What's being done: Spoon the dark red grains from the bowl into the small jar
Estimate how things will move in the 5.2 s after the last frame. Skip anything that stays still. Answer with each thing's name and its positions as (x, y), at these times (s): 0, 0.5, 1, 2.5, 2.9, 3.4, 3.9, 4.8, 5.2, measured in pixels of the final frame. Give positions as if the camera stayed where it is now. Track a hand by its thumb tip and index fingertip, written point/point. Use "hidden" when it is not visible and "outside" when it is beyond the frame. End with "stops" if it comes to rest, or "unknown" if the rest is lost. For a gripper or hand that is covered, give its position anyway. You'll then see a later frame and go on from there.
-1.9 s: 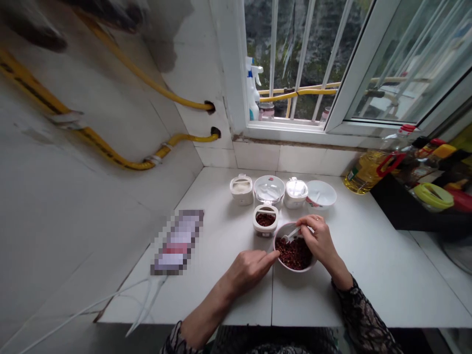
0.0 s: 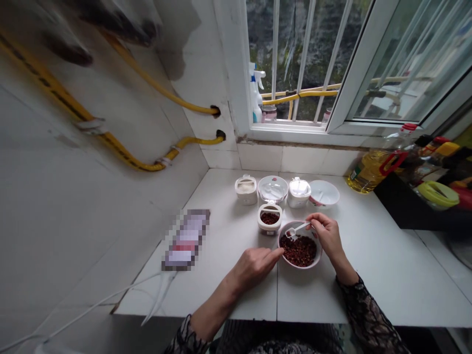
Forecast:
small white plastic spoon: (297, 230) (280, 216) (299, 231) (298, 223) (285, 215) (297, 234) (298, 233) (283, 213) (302, 229)
right hand: (311, 219)/(307, 222) (296, 216)/(285, 216) (308, 226)/(300, 227) (312, 215)/(307, 217) (303, 218)/(292, 218) (307, 225)/(300, 229) (311, 223)/(306, 226) (302, 219)/(291, 217) (313, 224)/(306, 226)

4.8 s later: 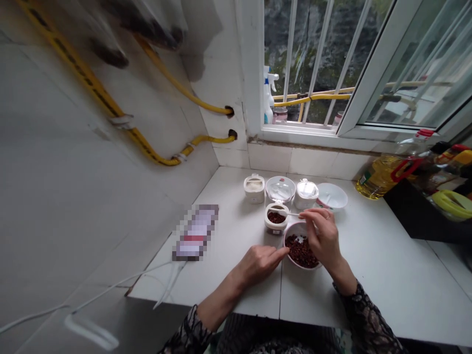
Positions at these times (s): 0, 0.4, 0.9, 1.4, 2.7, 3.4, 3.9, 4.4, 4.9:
small white plastic spoon: (290, 213) (308, 231) (302, 234) (303, 234) (291, 214) (303, 234) (304, 232) (289, 218) (302, 234)
right hand: (309, 220)/(298, 218) (319, 226)/(312, 228) (317, 225)/(311, 228) (318, 226)/(312, 228) (307, 216)/(297, 216) (313, 228)/(306, 230) (319, 224)/(314, 226) (307, 223)/(295, 222) (312, 228)/(305, 231)

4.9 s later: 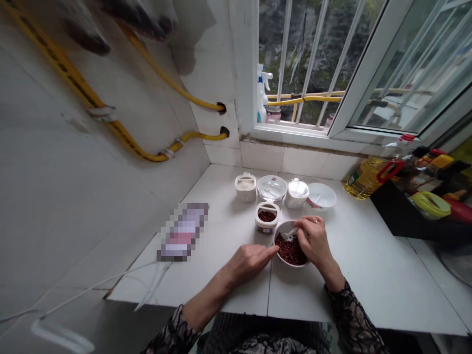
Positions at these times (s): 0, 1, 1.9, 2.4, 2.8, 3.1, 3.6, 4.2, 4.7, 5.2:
small white plastic spoon: (291, 233) (291, 216) (292, 234) (292, 234) (292, 232) (290, 214) (294, 226) (290, 232) (292, 233) (281, 214)
right hand: (301, 227)/(295, 229) (308, 215)/(302, 214) (302, 226)/(295, 230) (306, 226)/(299, 228) (306, 223)/(301, 225) (307, 214)/(301, 213) (308, 219)/(301, 222) (302, 225)/(295, 227) (305, 224)/(299, 227) (297, 217)/(289, 216)

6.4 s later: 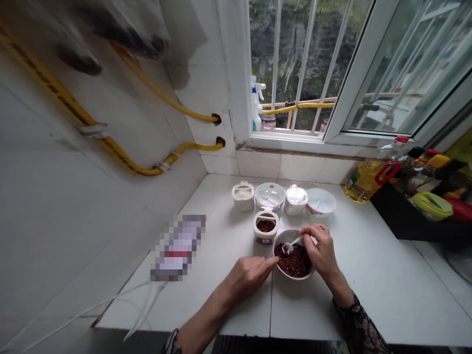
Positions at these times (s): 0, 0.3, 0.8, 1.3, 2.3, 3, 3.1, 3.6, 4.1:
small white plastic spoon: (293, 243) (293, 243) (292, 242) (293, 239) (292, 240) (295, 241) (295, 241) (290, 227) (276, 221)
right hand: (307, 234)/(300, 237) (305, 235)/(299, 238) (306, 234)/(299, 237) (309, 229)/(305, 231) (301, 234)/(295, 237) (310, 232)/(304, 234) (310, 232)/(304, 234) (306, 220)/(303, 221) (293, 224)/(282, 225)

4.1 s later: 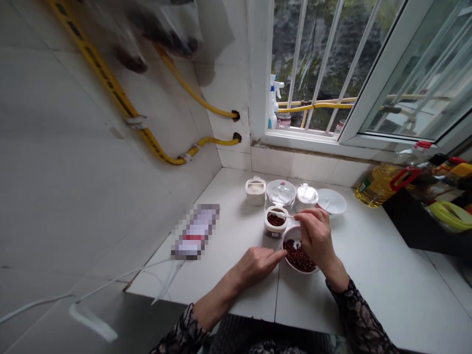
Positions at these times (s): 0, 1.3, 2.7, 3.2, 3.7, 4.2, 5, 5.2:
small white plastic spoon: (287, 216) (304, 237) (300, 238) (302, 236) (298, 239) (300, 220) (300, 240) (302, 238)
right hand: (303, 221)/(293, 221) (317, 228)/(312, 231) (309, 232)/(301, 234) (316, 229)/(310, 231) (313, 232)/(305, 235) (317, 220)/(311, 219) (307, 233)/(301, 238) (315, 230)/(307, 233)

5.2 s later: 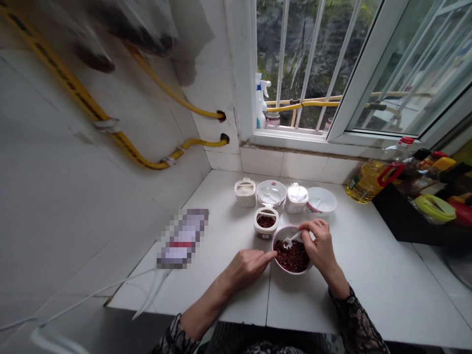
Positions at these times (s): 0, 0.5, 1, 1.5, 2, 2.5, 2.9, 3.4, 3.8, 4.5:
small white plastic spoon: (293, 238) (292, 238) (279, 221) (290, 238) (291, 238) (288, 222) (284, 221) (291, 239) stops
right hand: (305, 229)/(298, 233) (306, 228)/(301, 232) (298, 228)/(286, 225) (299, 232)/(291, 235) (304, 229)/(298, 232) (305, 220)/(300, 219) (304, 227)/(293, 224) (300, 231)/(294, 236) (306, 230)/(299, 233) (302, 232)/(295, 234)

